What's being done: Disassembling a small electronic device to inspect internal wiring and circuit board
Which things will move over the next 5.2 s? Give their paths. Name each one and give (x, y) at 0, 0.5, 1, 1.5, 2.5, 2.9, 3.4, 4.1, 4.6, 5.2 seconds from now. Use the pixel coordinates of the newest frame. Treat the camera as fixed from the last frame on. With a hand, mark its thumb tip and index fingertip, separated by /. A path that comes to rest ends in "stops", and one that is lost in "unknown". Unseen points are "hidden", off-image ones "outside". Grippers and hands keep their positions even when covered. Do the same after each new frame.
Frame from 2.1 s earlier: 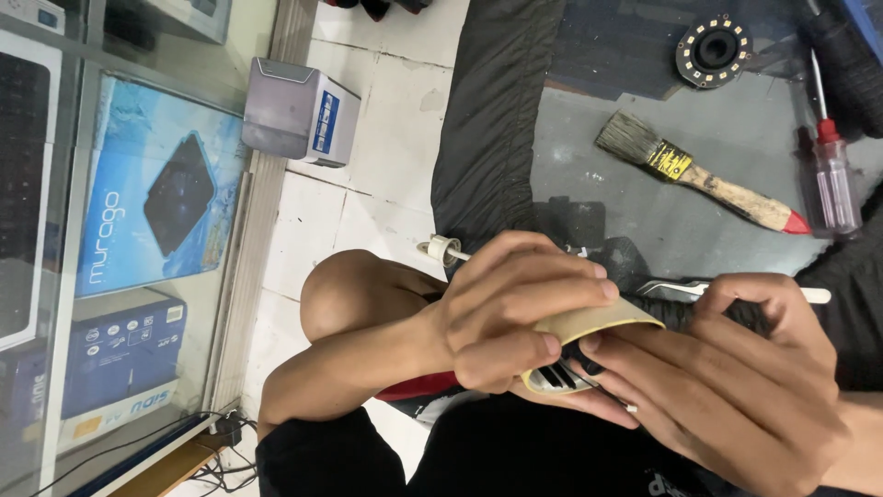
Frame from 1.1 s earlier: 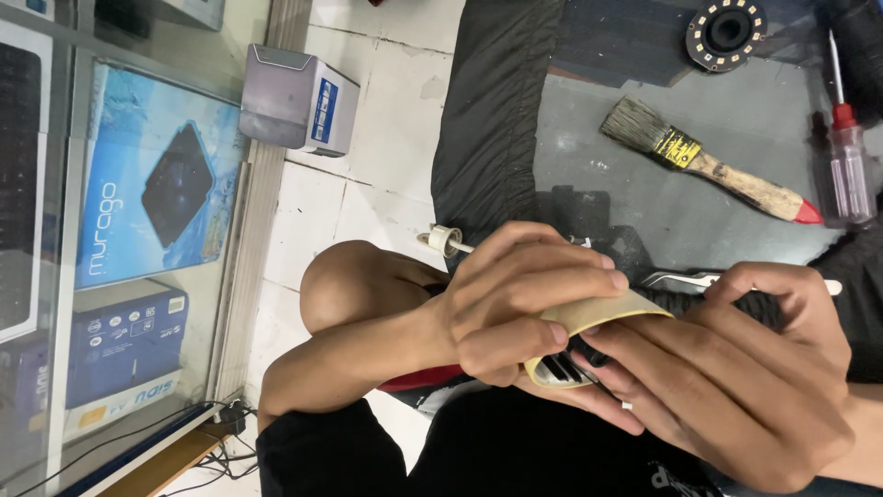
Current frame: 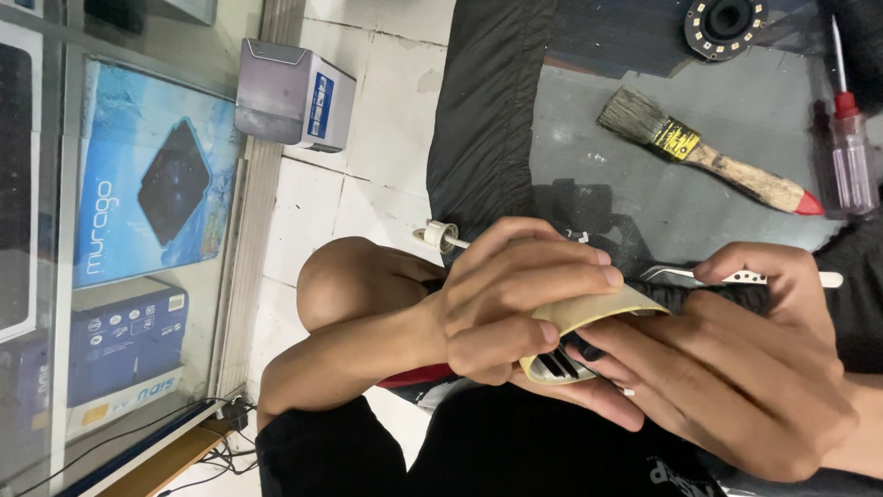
cream cylindrical camera housing: (577, 322) (578, 323) (574, 332) (564, 334) (562, 341) (564, 338) (572, 332) (565, 319) (579, 312) (559, 315)
black lens module on circuit board: (581, 347) (578, 351) (573, 363) (569, 368) (572, 392) (570, 394) (576, 381) (568, 365) (596, 345) (591, 356)
left hand: (555, 331)/(545, 334) (572, 348)/(542, 338) (573, 369)/(527, 357) (555, 356)/(583, 303) (533, 351)/(573, 341) (529, 351)/(568, 340) (549, 344)/(566, 330) (525, 332)/(552, 311) (559, 317)/(564, 301) (583, 345)/(574, 327)
right hand: (612, 345)/(600, 320) (607, 357)/(596, 331) (592, 375)/(600, 355) (586, 373)/(590, 355) (581, 390)/(651, 402) (590, 390)/(665, 297) (591, 373)/(642, 297) (591, 363)/(622, 298) (613, 366)/(630, 350) (603, 360)/(597, 321)

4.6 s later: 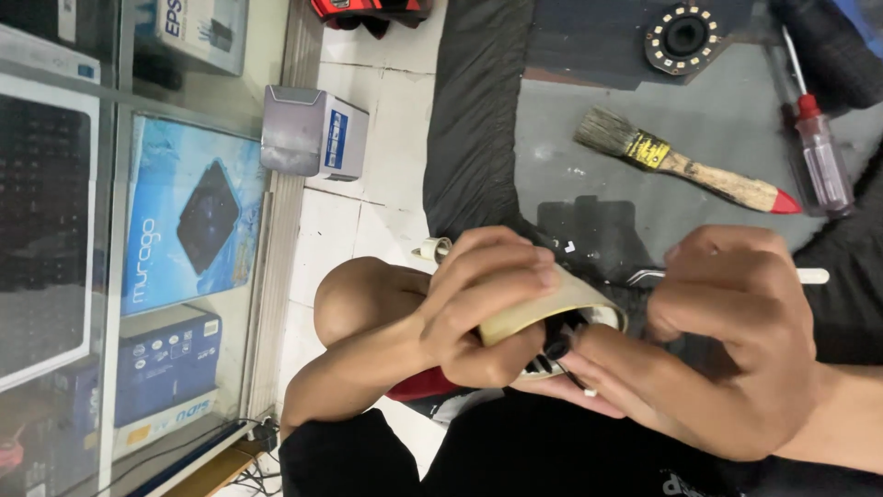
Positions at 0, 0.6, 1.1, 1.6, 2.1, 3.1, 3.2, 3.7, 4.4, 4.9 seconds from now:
cream cylindrical camera housing: (544, 311) (521, 312) (518, 314) (521, 314) (520, 317) (514, 319) (516, 317) (521, 308) (513, 310) (508, 324)
black lens module on circuit board: (557, 340) (551, 349) (551, 351) (555, 352) (547, 355) (532, 361) (530, 359) (531, 350) (526, 356) (534, 361)
left hand: (530, 317)/(526, 300) (544, 339)/(532, 322) (583, 422)/(537, 333) (593, 434)/(541, 334) (575, 381)/(532, 343) (520, 340)/(505, 335) (516, 339)/(502, 332) (511, 341)/(493, 339) (501, 349)/(491, 340) (534, 360)/(506, 358)
right hand: (571, 357)/(586, 341) (563, 352)/(559, 318) (557, 357)/(567, 326) (560, 357)/(562, 338) (562, 355)/(549, 348) (558, 361)/(547, 344) (555, 347)/(543, 339) (553, 323)/(538, 319) (552, 339)/(552, 341) (553, 341)/(547, 335)

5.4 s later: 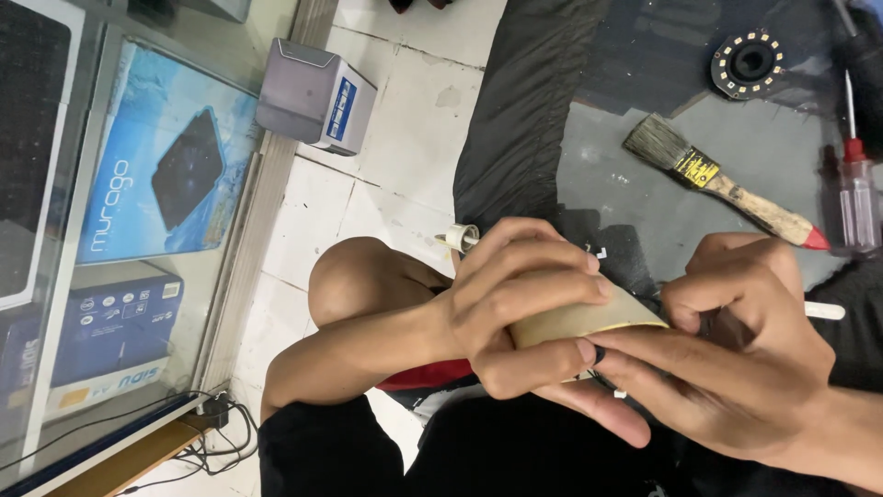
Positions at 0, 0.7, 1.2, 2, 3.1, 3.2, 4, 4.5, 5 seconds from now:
cream cylindrical camera housing: (577, 318) (590, 300) (593, 314) (587, 318) (579, 323) (578, 323) (574, 332) (581, 340) (585, 336)
black lens module on circuit board: (597, 355) (610, 338) hidden hidden hidden hidden (603, 362) (591, 379) (593, 386)
left hand: (623, 404)/(580, 348) (644, 429)/(593, 315) (634, 385)/(600, 334) (643, 442)/(589, 342) (637, 452)/(588, 351) (633, 462)/(587, 352) (612, 426)/(580, 349) (548, 345)/(583, 324) (525, 359)/(583, 329)
right hand: (607, 340)/(603, 328) (631, 328)/(609, 305) (648, 342)/(611, 331) (649, 360)/(617, 334) (616, 370)/(603, 352) (603, 383)/(596, 356) (619, 363)/(616, 366) (606, 377)/(695, 406) (612, 375)/(729, 396)

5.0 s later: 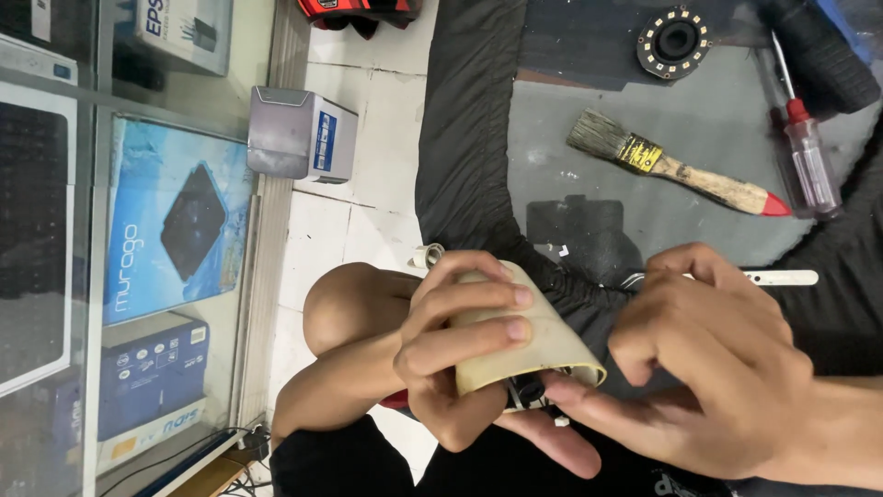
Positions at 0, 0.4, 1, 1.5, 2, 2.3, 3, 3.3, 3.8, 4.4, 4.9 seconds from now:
cream cylindrical camera housing: (521, 341) (522, 336) (515, 316) (516, 314) (503, 319) (504, 320) (508, 341) (502, 340) (492, 329) (462, 324) (443, 294)
black lens module on circuit board: (528, 389) (530, 380) (541, 357) (536, 352) (526, 356) (541, 333) (541, 363) (541, 358) (517, 354) (488, 349) (500, 313)
left hand: (477, 368)/(506, 337) (487, 354)/(511, 329) (594, 415)/(517, 349) (589, 453)/(519, 319) (580, 456)/(520, 324) (573, 464)/(513, 357) (516, 342)/(491, 343) (508, 425)/(502, 374) outside/(505, 357) outside/(475, 292) (455, 462)/(463, 256)
right hand: (544, 377)/(653, 385) (546, 359)/(642, 370) (553, 359)/(545, 343) (563, 382)/(563, 364) (561, 355)/(563, 336) (564, 373)/(562, 343) (577, 418)/(558, 377) (588, 399)/(561, 373) (542, 373)/(553, 356) (521, 363)/(506, 347) (520, 329)/(523, 311)

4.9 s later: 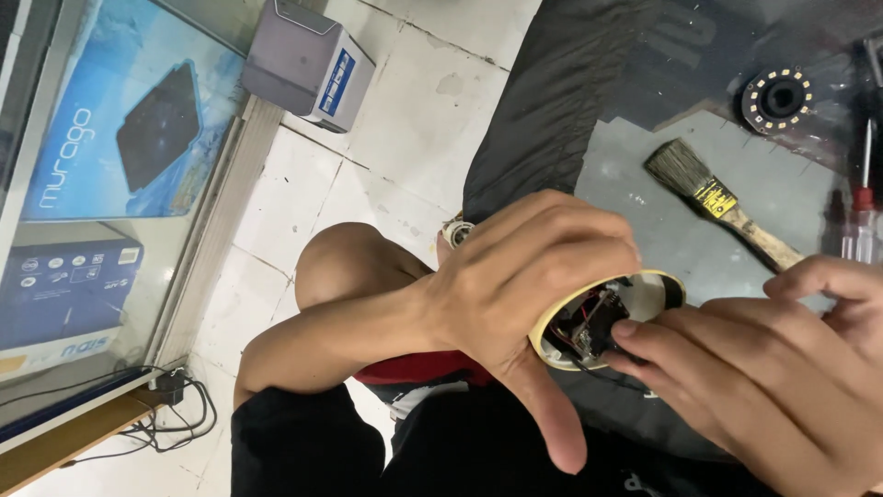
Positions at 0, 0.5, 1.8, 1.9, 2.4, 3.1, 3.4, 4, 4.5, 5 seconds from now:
cream cylindrical camera housing: (590, 295) (582, 284) (585, 302) (585, 304) (587, 308) (577, 311) (579, 307) (581, 309) (584, 304) (588, 298)
black lens module on circuit board: (600, 324) (615, 325) (590, 325) (590, 325) (591, 334) (582, 336) (579, 328) (587, 326) (589, 324) (591, 317)
left hand: (574, 483)/(627, 259) (548, 457)/(598, 243) (537, 469)/(608, 277) (533, 471)/(608, 277) (538, 472)/(618, 284) (545, 455)/(616, 287) (541, 455)/(615, 281) (541, 457)/(616, 281) (569, 373)/(652, 273) (536, 430)/(648, 265)
right hand: (619, 345)/(635, 329) (603, 360)/(638, 316) (607, 347)/(608, 327) (610, 346)/(608, 327) (689, 340)/(600, 327) (663, 383)/(595, 330) (636, 338)/(589, 318) (609, 325)/(607, 314) (618, 343)/(613, 331) (622, 349)/(612, 312)

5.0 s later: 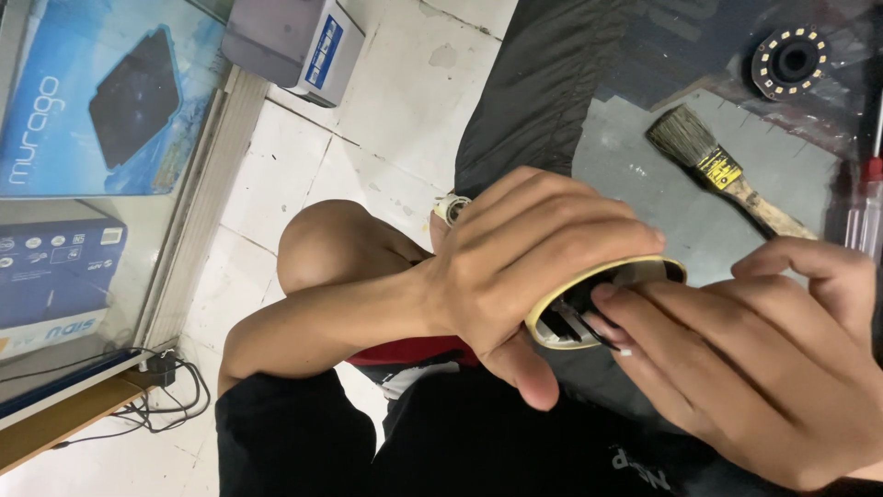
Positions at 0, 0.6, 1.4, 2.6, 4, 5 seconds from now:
cream cylindrical camera housing: (586, 276) (585, 272) (587, 265) (581, 299) (575, 282) (578, 282)
black lens module on circuit board: (588, 297) (588, 298) (588, 290) hidden (590, 326) (580, 311)
left hand: (529, 419)/(652, 240) (525, 419)/(652, 235) (532, 405)/(641, 230) (553, 448)/(643, 277) (557, 358)/(644, 264) (559, 311)/(629, 252)
right hand: (620, 331)/(610, 291) (615, 318)/(608, 287) (617, 293)/(598, 270) (642, 329)/(601, 314) (622, 324)/(609, 303) (670, 355)/(663, 320)

